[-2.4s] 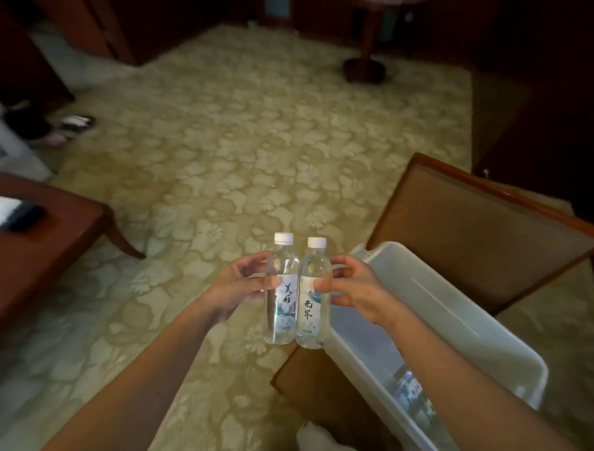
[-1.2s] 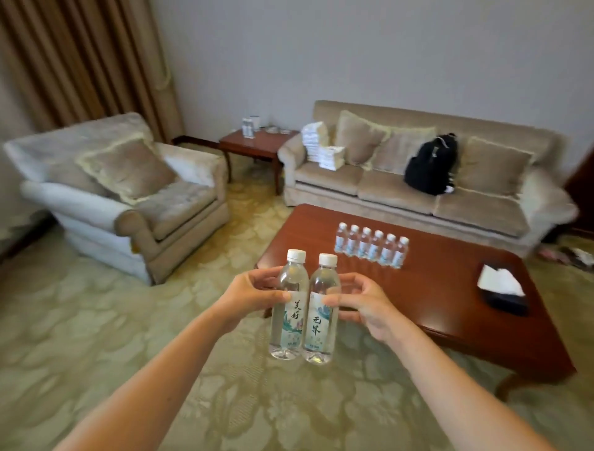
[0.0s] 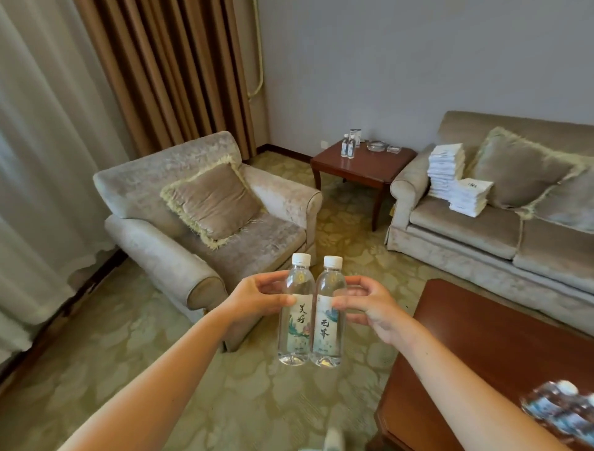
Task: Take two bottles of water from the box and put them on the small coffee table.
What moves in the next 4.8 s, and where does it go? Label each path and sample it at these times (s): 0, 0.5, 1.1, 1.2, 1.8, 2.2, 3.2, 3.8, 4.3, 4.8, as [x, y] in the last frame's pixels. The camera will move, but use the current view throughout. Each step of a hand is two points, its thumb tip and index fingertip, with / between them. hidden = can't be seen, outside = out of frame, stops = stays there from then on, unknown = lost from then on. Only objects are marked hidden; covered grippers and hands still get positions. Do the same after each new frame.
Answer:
clear water bottle with white cap: [297, 312] [320, 195] [345, 148] [347, 140] [356, 127] [368, 126] [366, 152] [365, 152] [364, 152] [358, 150]
clear water bottle with white cap: [329, 314] [340, 196] [359, 151] [361, 142] [367, 128] [377, 125] [374, 154] [372, 153] [370, 153] [364, 151]
left hand: [296, 303]/[290, 276] [322, 178]/[319, 168] [345, 135]/[347, 128] [347, 126]/[349, 120] [357, 116]/[358, 111] [368, 117]/[369, 110] [364, 151]/[365, 142] [368, 143]/[369, 139] [366, 142]/[368, 139] [360, 140]/[361, 137]
right hand: [330, 303]/[338, 282] [341, 181]/[346, 174] [359, 138]/[364, 135] [361, 130]/[366, 127] [367, 118]/[371, 116] [378, 118]/[381, 116] [372, 152]/[376, 147] [372, 144]/[373, 141] [369, 145]/[371, 142] [363, 143]/[365, 139]

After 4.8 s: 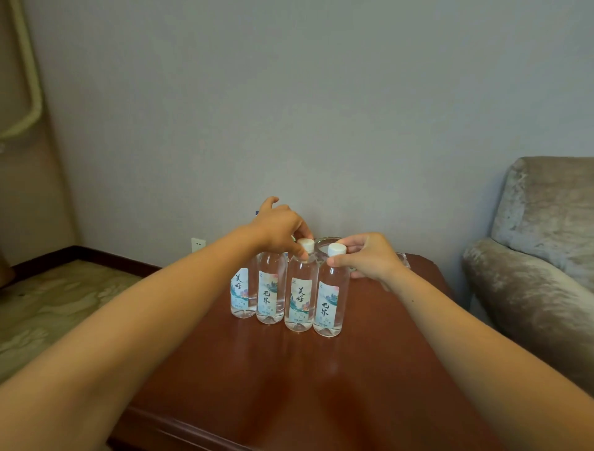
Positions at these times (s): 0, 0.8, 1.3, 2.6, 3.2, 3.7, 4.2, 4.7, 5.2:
left hand: [311, 253]/[312, 238] [313, 255]/[315, 230] [358, 361]/[361, 325] [351, 382]/[339, 359] [399, 302]/[383, 274] outside unknown
right hand: [326, 263]/[331, 248] [323, 268]/[332, 245] [363, 355]/[371, 315] [369, 378]/[369, 353] [451, 278]/[446, 255] outside unknown

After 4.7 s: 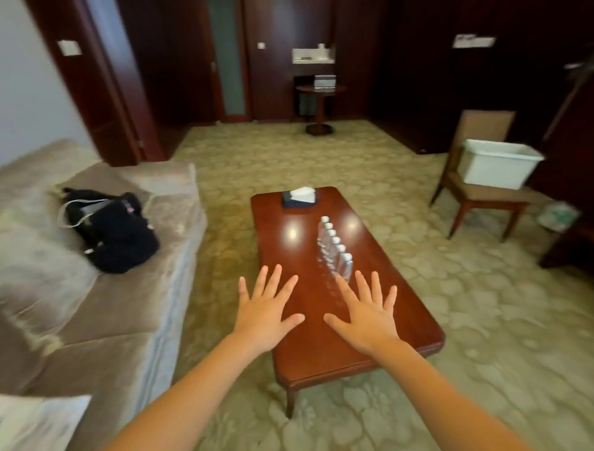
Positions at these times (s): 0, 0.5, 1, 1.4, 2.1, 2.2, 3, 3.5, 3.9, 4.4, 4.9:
left hand: [305, 312]/[296, 272] [445, 267]/[446, 238] [519, 242]/[526, 221] [564, 217]/[562, 198] [557, 170]/[553, 157] [557, 164]/[553, 152] [548, 137]/[542, 127] [523, 132]/[517, 127] [513, 135]/[502, 141] [499, 165]/[492, 166] [499, 173]/[492, 176]
right hand: [324, 310]/[339, 271] [465, 271]/[491, 250] [536, 248]/[567, 236] [579, 220]/outside [569, 170]/[578, 159] [569, 165]/[577, 154] [557, 135]/[558, 126] [530, 132]/[531, 126] [515, 144]/[515, 141] [502, 166]/[500, 166] [500, 174]/[499, 177]

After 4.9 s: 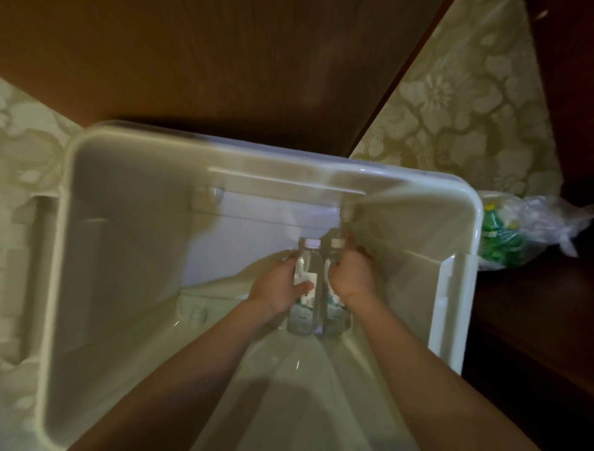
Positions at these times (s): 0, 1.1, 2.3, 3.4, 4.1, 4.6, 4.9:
clear water bottle with white cap: [306, 287] [260, 287] hidden hidden hidden hidden hidden
clear water bottle with white cap: [337, 287] [295, 288] hidden hidden hidden hidden hidden
left hand: [314, 285]/[306, 256] [271, 285]/[260, 269] unknown
right hand: [331, 262]/[341, 238] [281, 282]/[301, 254] unknown

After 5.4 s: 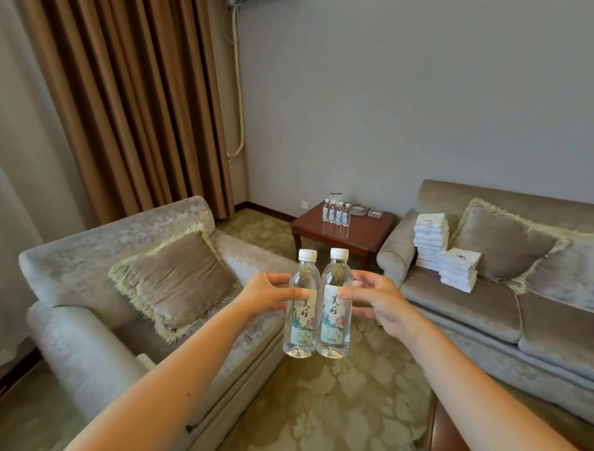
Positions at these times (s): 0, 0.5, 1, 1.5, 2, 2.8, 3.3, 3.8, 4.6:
clear water bottle with white cap: [303, 306] [319, 224] [333, 196] [352, 181] [359, 178] [365, 205] [361, 216] stops
clear water bottle with white cap: [335, 305] [337, 225] [346, 198] [363, 182] [368, 178] [373, 208] [368, 217] stops
left hand: [309, 293]/[303, 282] [322, 216]/[321, 213] [336, 192]/[336, 189] [354, 177]/[353, 176] [360, 174]/[359, 174] [365, 207]/[366, 200] [362, 216]/[363, 211] [361, 219]/[362, 213] [362, 212]/[363, 209]
right hand: [337, 294]/[339, 274] [339, 218]/[343, 209] [347, 194]/[351, 188] [364, 179]/[365, 175] [368, 176]/[370, 172] [373, 208]/[376, 203] [369, 218]/[371, 211] [368, 221]/[371, 215] [367, 212]/[368, 209]

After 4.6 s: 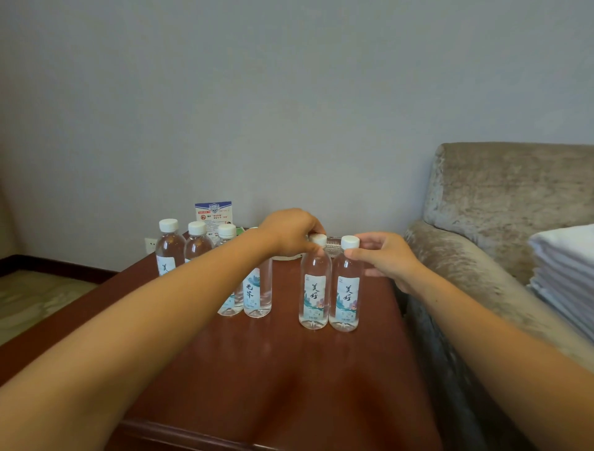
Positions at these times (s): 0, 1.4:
clear water bottle with white cap: [316, 284] [286, 277]
clear water bottle with white cap: [347, 285] [316, 280]
left hand: [324, 252]/[322, 241] [297, 247]/[296, 212]
right hand: [343, 253]/[347, 239] [315, 250]/[324, 232]

